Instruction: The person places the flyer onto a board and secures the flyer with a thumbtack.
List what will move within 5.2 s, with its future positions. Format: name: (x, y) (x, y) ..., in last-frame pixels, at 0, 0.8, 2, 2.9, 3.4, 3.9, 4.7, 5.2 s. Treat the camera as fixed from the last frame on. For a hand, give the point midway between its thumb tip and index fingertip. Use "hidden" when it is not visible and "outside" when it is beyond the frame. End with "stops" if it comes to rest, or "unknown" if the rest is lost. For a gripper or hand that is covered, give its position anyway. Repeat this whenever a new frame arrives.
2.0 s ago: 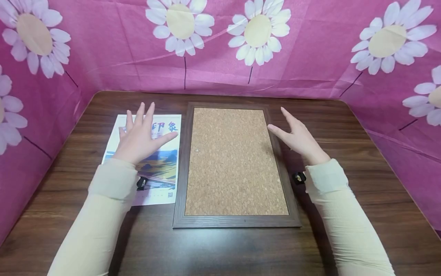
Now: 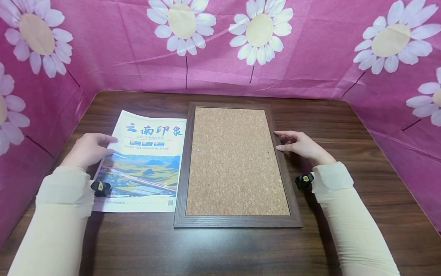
printed travel flyer: (144, 157) (142, 144) (161, 94) (207, 110) (230, 132) (229, 150) stops
left hand: (114, 145) (113, 131) (120, 81) (173, 102) (199, 123) (206, 136) (205, 148) (204, 150)
right hand: (281, 139) (281, 139) (281, 139) (281, 139) (281, 139) (284, 134) (300, 139) (296, 149)

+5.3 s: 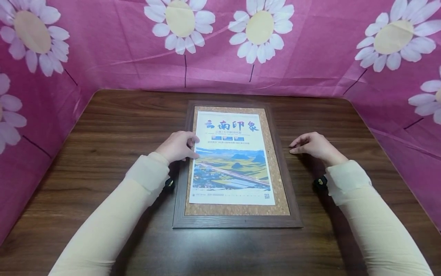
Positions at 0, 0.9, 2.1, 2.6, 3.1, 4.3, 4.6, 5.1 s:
small thumbtack: (290, 147) (290, 149) (282, 135) (259, 106) (234, 107) (225, 117) stops
left hand: (202, 150) (189, 145) stops
right hand: (296, 149) (296, 151) (288, 134) (264, 106) (239, 105) (228, 115) stops

